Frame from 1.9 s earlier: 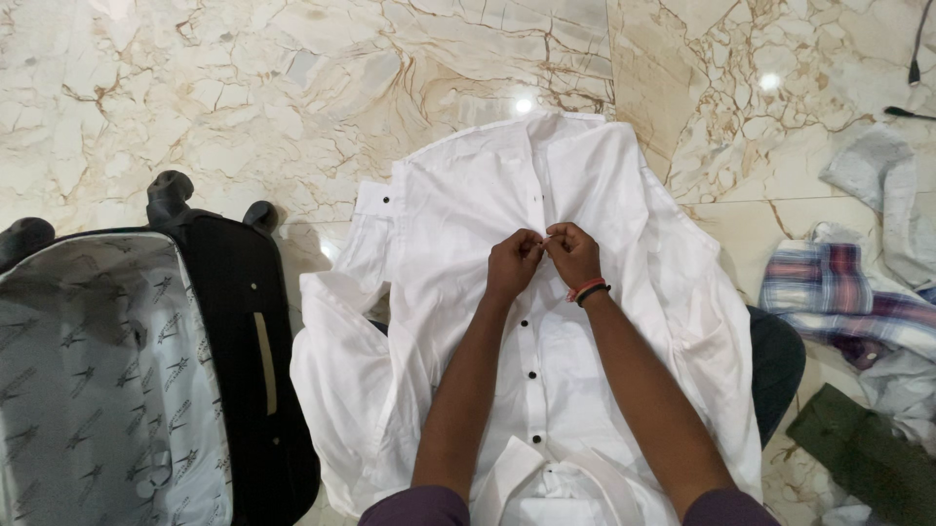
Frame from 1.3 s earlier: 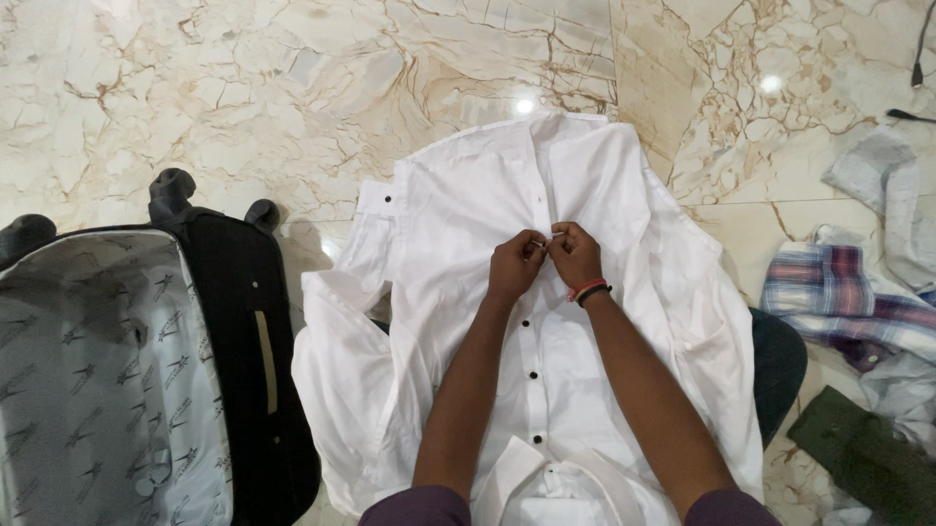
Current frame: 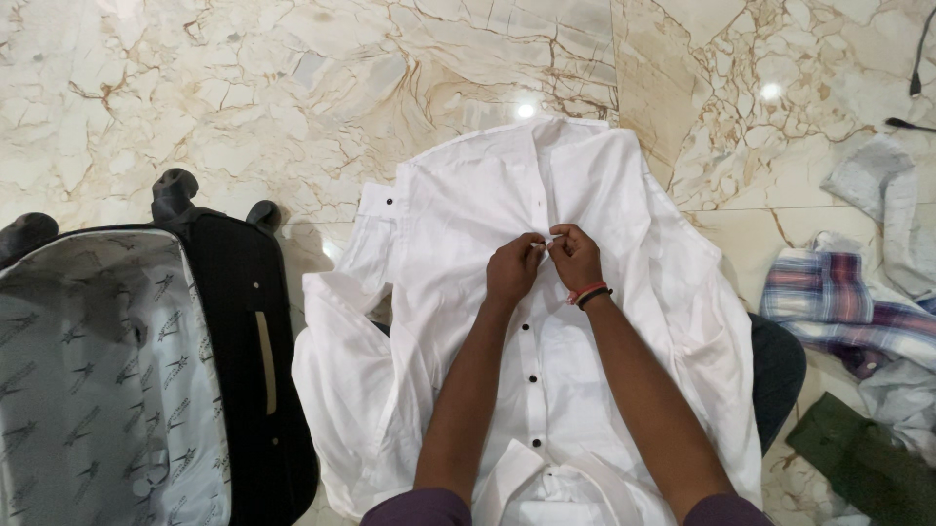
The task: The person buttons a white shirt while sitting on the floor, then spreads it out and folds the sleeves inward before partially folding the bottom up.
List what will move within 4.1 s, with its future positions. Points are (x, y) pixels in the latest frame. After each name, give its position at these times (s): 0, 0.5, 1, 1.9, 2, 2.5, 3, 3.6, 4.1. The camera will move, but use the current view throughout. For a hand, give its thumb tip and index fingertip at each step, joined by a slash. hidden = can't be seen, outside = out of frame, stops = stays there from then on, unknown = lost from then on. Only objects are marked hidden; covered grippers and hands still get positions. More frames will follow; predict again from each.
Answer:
left hand: (542, 245)/(541, 240) (540, 243)/(537, 245) (538, 245)/(535, 247) (542, 252)/(534, 254) (541, 253)/(532, 249) (517, 241)/(511, 237) (518, 238)/(509, 239) (526, 238)/(517, 237) (532, 241)/(523, 238)
right hand: (549, 244)/(550, 234) (548, 245)/(548, 235) (546, 247)/(545, 235) (551, 249)/(545, 237) (549, 250)/(543, 239) (536, 265)/(529, 258) (541, 244)/(539, 235) (533, 239)/(537, 239) (541, 243)/(538, 239)

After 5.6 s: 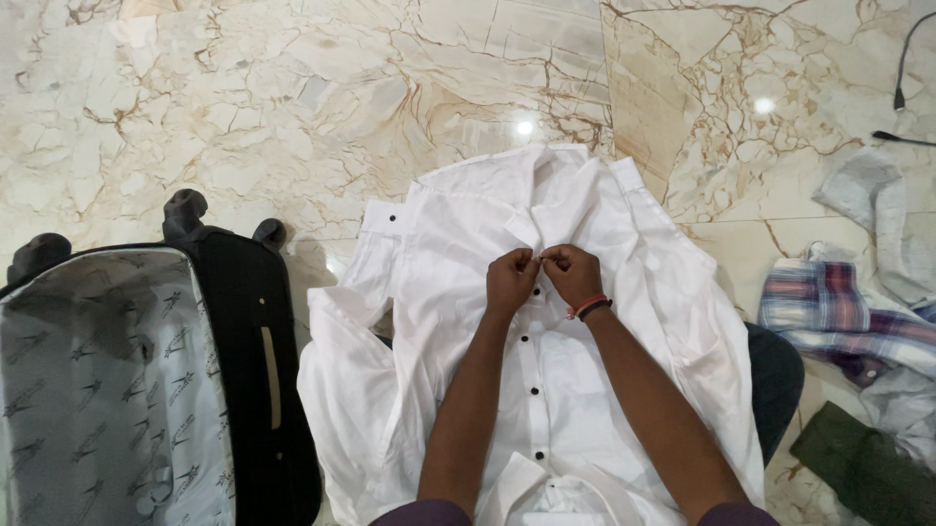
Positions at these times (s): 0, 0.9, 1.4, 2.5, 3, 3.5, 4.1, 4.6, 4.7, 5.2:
white button-up shirt: (531, 342) (531, 341) (529, 341) (530, 342) (529, 342) (530, 340) (527, 339) (524, 342) (524, 341) (519, 324)
left hand: (537, 259)/(531, 259) (535, 260)/(537, 262) (542, 263)/(542, 255) (543, 260)/(543, 255) (540, 257)/(537, 255) (539, 255)/(531, 259) (484, 219)/(482, 206) (429, 217)/(430, 189) (426, 217)/(429, 201) (398, 202)/(397, 193)
right hand: (546, 259)/(545, 256) (549, 260)/(548, 247) (546, 258)/(547, 244) (552, 258)/(555, 237) (548, 259)/(552, 238) (544, 256)/(541, 240) (556, 236)/(547, 225) (597, 196)/(581, 167) (597, 194)/(583, 170) (617, 178)/(616, 166)

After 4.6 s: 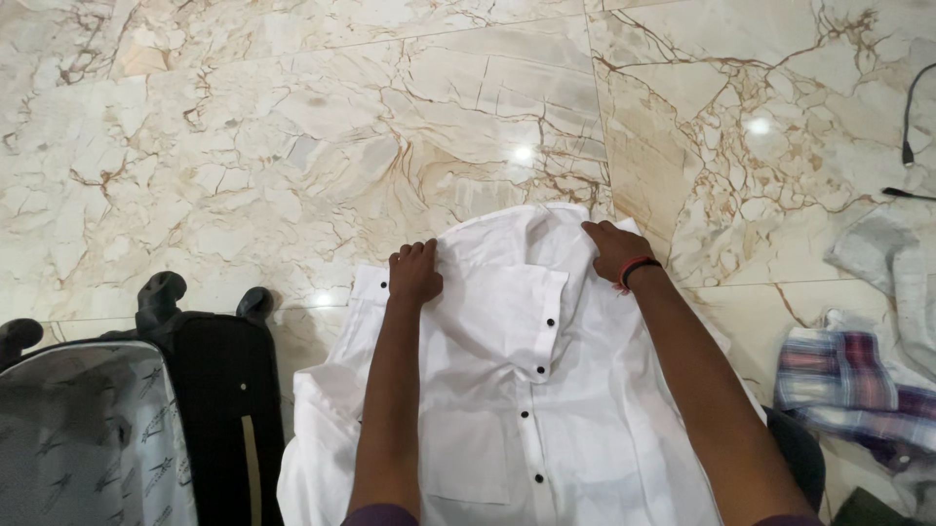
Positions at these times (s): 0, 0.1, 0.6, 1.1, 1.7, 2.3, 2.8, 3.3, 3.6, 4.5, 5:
white button-up shirt: (531, 409) (531, 408) (527, 399) (533, 401) (534, 393) (530, 390) (529, 392) (527, 392) (525, 395) stops
left hand: (429, 274)/(431, 244) (426, 273)/(430, 255) (398, 269)/(397, 259) (326, 205)/(329, 198) (453, 290)/(435, 261) (417, 270)/(420, 263) (399, 259)/(393, 247) (435, 275)/(455, 265) (469, 318)/(489, 322) (391, 296)/(400, 297) (392, 307)/(392, 300)
right hand: (604, 255)/(588, 223) (604, 253)/(590, 227) (626, 242)/(624, 227) (659, 195)/(658, 181) (638, 266)/(663, 236) (744, 256)/(763, 244) (639, 251)/(659, 223) (550, 287)/(549, 261) (506, 313)/(485, 285) (586, 248)/(581, 224) (567, 252)/(566, 235)

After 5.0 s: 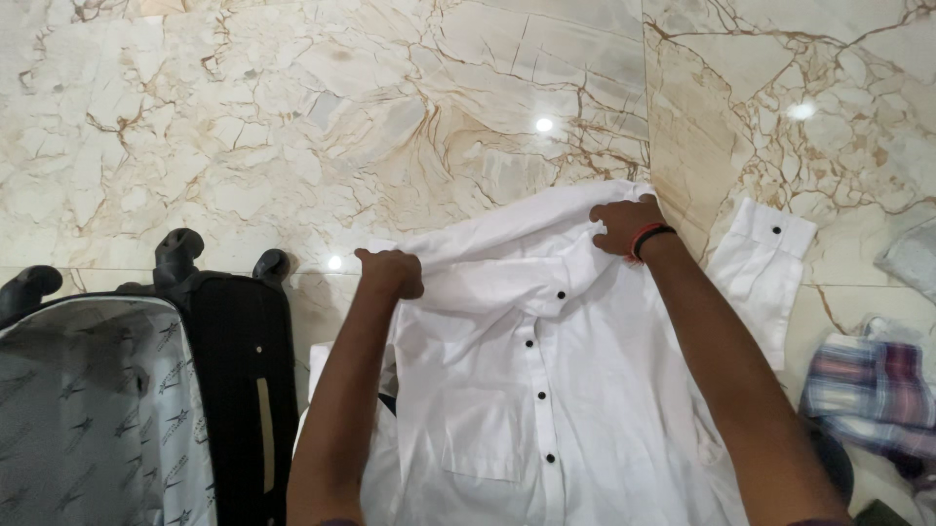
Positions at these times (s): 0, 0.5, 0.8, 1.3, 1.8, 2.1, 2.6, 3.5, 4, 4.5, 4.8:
left hand: (409, 287)/(409, 278) (425, 231)/(404, 233) (444, 241)/(436, 247) (441, 271)/(438, 269) (439, 231)/(446, 232) (421, 196)/(424, 195) (456, 224)/(441, 194) (495, 222)/(479, 215) (494, 237)/(473, 210) (490, 253)/(481, 234) (498, 285)/(488, 278)
right hand: (596, 239)/(595, 220) (616, 187)/(636, 171) (614, 198)/(611, 205) (609, 209)/(622, 198) (592, 223)/(585, 201) (642, 168)/(638, 162) (626, 191)/(632, 167) (566, 212)/(576, 191) (568, 236)/(582, 202) (577, 235)/(588, 217) (586, 258)/(572, 235)

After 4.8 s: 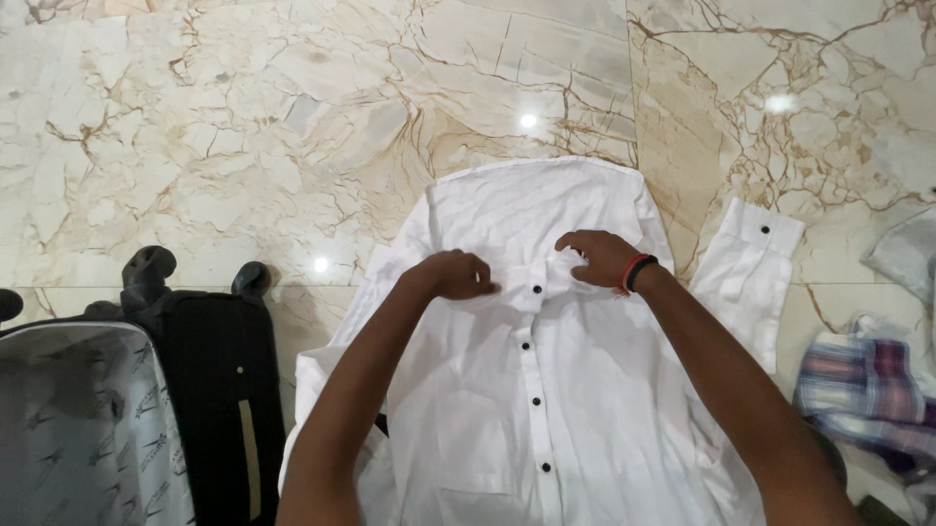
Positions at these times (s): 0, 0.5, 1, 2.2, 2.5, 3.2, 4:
white button-up shirt: (541, 389) (540, 389) (539, 389) (540, 383) (542, 375) (542, 358) (542, 358)
left hand: (487, 301)/(476, 293) (519, 318)/(525, 291) (485, 250)/(499, 235) (415, 229)/(426, 217) (376, 202)/(377, 199) (406, 242)/(418, 205) outside/(384, 450)
right hand: (576, 271)/(561, 248) (592, 294)/(561, 291) (598, 265)/(581, 261) (631, 211)/(621, 196) (649, 177)/(653, 172) (710, 243)/(679, 229) outside/(675, 461)

